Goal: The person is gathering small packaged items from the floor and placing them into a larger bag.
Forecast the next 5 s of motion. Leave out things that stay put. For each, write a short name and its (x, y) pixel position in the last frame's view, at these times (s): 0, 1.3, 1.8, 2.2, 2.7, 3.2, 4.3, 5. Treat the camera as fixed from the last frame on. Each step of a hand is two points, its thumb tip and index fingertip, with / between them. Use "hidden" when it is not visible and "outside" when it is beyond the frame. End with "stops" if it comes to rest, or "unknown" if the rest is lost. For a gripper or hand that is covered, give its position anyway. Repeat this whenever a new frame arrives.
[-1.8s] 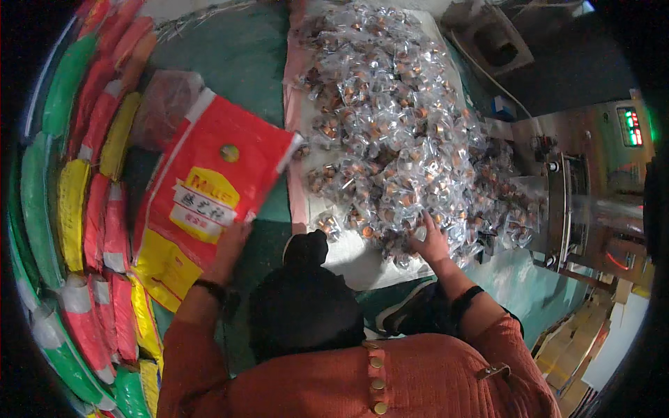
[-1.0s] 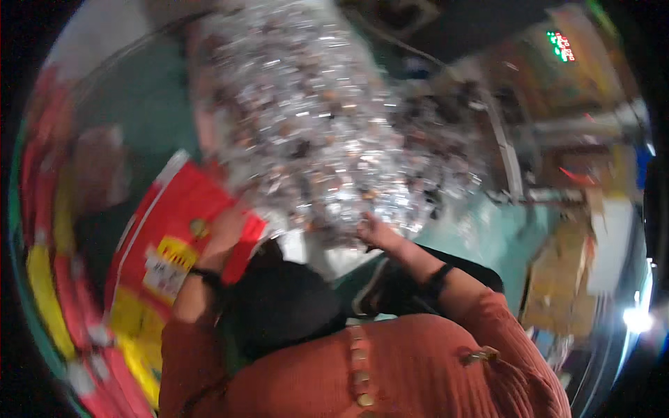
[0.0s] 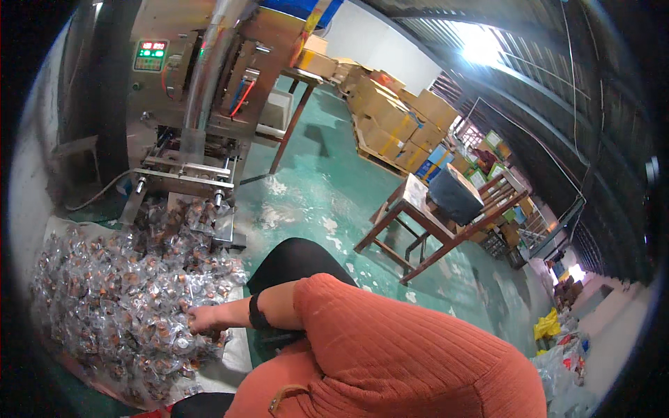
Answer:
red and yellow millet sack: (155, 414) outside outside outside outside (175, 408) hidden hidden
left hand: (191, 285)/(191, 273) outside outside outside (114, 410)/(108, 390) (183, 407)/(158, 389) (202, 184)/(203, 183) (393, 100)/(387, 105)
right hand: (193, 334)/(185, 319) (154, 342)/(150, 339) (180, 338)/(176, 333) (194, 312)/(184, 295) (198, 300)/(188, 296) (242, 250)/(233, 253) (277, 287)/(272, 295) (439, 160)/(431, 161)

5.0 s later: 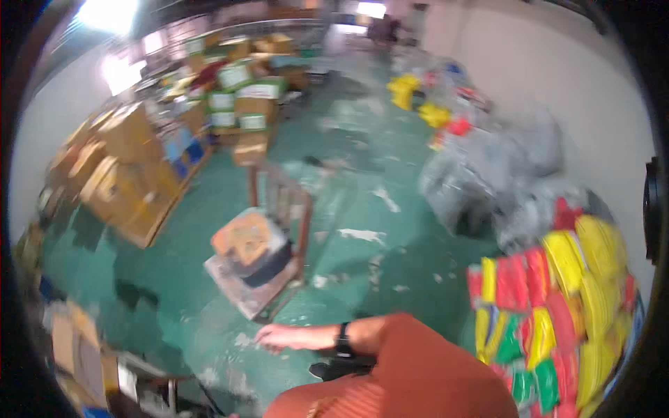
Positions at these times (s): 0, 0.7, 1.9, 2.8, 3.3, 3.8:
left hand: (238, 414)/(233, 407) (183, 387)/(180, 380) (105, 316)/(108, 315) (81, 273)/(84, 274) (70, 274)/(71, 276) (72, 285)/(75, 288)
right hand: (268, 342)/(264, 342) (237, 303)/(234, 305) (151, 240)/(152, 244) (107, 207)/(107, 211) (82, 232)/(83, 236) (63, 307)/(66, 309)

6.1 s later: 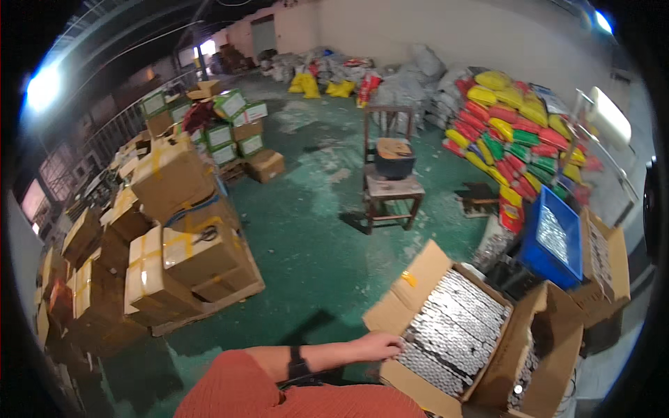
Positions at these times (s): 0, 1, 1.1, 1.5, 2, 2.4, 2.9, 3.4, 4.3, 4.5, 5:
white plastic scoop: hidden (301, 241) (298, 230) (334, 201) (418, 182) (445, 197) (467, 215) (496, 202) (517, 206) (518, 207) (510, 209)
left hand: (399, 352)/(403, 351) (282, 214)/(296, 210) (289, 202)/(299, 202) (344, 172)/(352, 170) (342, 195)/(342, 200) (383, 166)/(384, 170) (435, 160)/(436, 164) (471, 156)/(472, 159) (505, 156)/(504, 159) (510, 157)/(510, 161) (518, 169)/(517, 173)

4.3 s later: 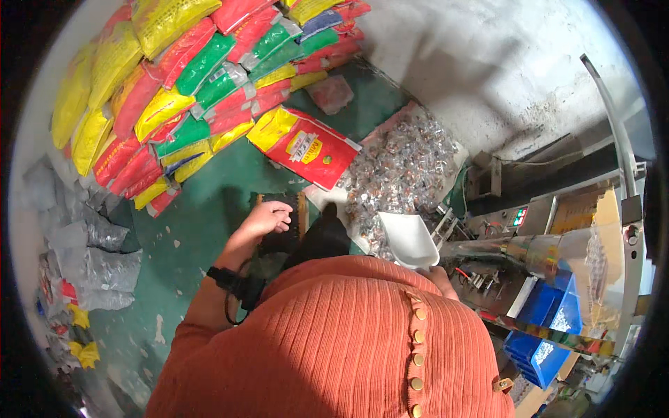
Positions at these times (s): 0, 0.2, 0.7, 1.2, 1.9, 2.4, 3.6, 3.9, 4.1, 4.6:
white plastic scoop: (410, 239) (414, 240) (395, 240) (343, 244) (339, 241) (337, 235) (347, 220) (349, 220) (350, 222) (348, 215)
left hand: (286, 212)/(291, 210) (294, 193)/(298, 192) (313, 165)/(316, 166) (305, 163)/(309, 163) (330, 186)/(334, 182) (307, 167)/(320, 156) (311, 162)/(319, 159) (312, 161)/(319, 158) (312, 160)/(318, 158) (323, 160)/(319, 161)
right hand: (418, 271)/(423, 272) (420, 271)/(426, 271) (395, 266)/(398, 276) (332, 257)/(335, 265) (327, 256)/(330, 263) (322, 248)/(321, 252) (336, 239)/(339, 244) stops

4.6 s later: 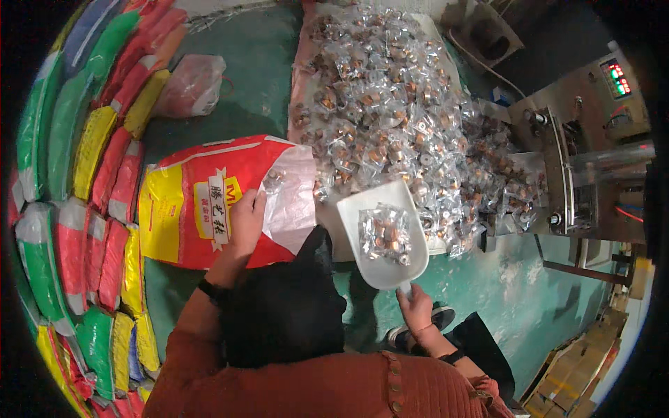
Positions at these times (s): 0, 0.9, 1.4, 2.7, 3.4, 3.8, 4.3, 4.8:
white plastic scoop: (385, 236) (402, 268) (389, 253) (328, 202) (489, 263) (467, 267) (461, 260) (463, 261)
left hand: (263, 193)/(259, 200) (267, 191)/(264, 200) (270, 199)/(264, 205) (272, 201)/(268, 208) (349, 223)/(356, 198) (349, 226)/(356, 188) (332, 211)/(330, 195) (285, 207)/(283, 198)
right hand: (399, 291)/(408, 289) (420, 319)/(424, 313) (395, 295)/(396, 295) (366, 257)/(377, 258) (493, 327)/(490, 335) (477, 325)/(478, 327) stops

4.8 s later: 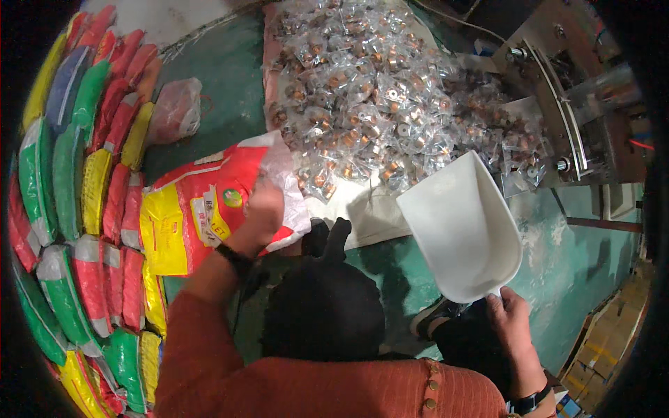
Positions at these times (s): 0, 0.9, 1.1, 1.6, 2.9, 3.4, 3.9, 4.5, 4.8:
white plastic scoop: (462, 229) (461, 234) (454, 230) (467, 228) (458, 237) (402, 262) stops
left hand: (272, 204)/(269, 195) (255, 222)/(243, 203) (270, 218)/(266, 201) (325, 193)/(320, 163) (329, 174)/(326, 150) (247, 206)/(243, 195) (293, 173)/(288, 159) (260, 203)/(254, 182) (304, 174)/(300, 145)
right hand: (491, 300)/(494, 302) (493, 304)/(493, 305) (491, 301)/(491, 299) (495, 299)/(495, 299) (488, 299)/(492, 298) (457, 310)/(458, 289) (519, 308)/(522, 282) (506, 311)/(507, 282) (508, 309)/(508, 275)

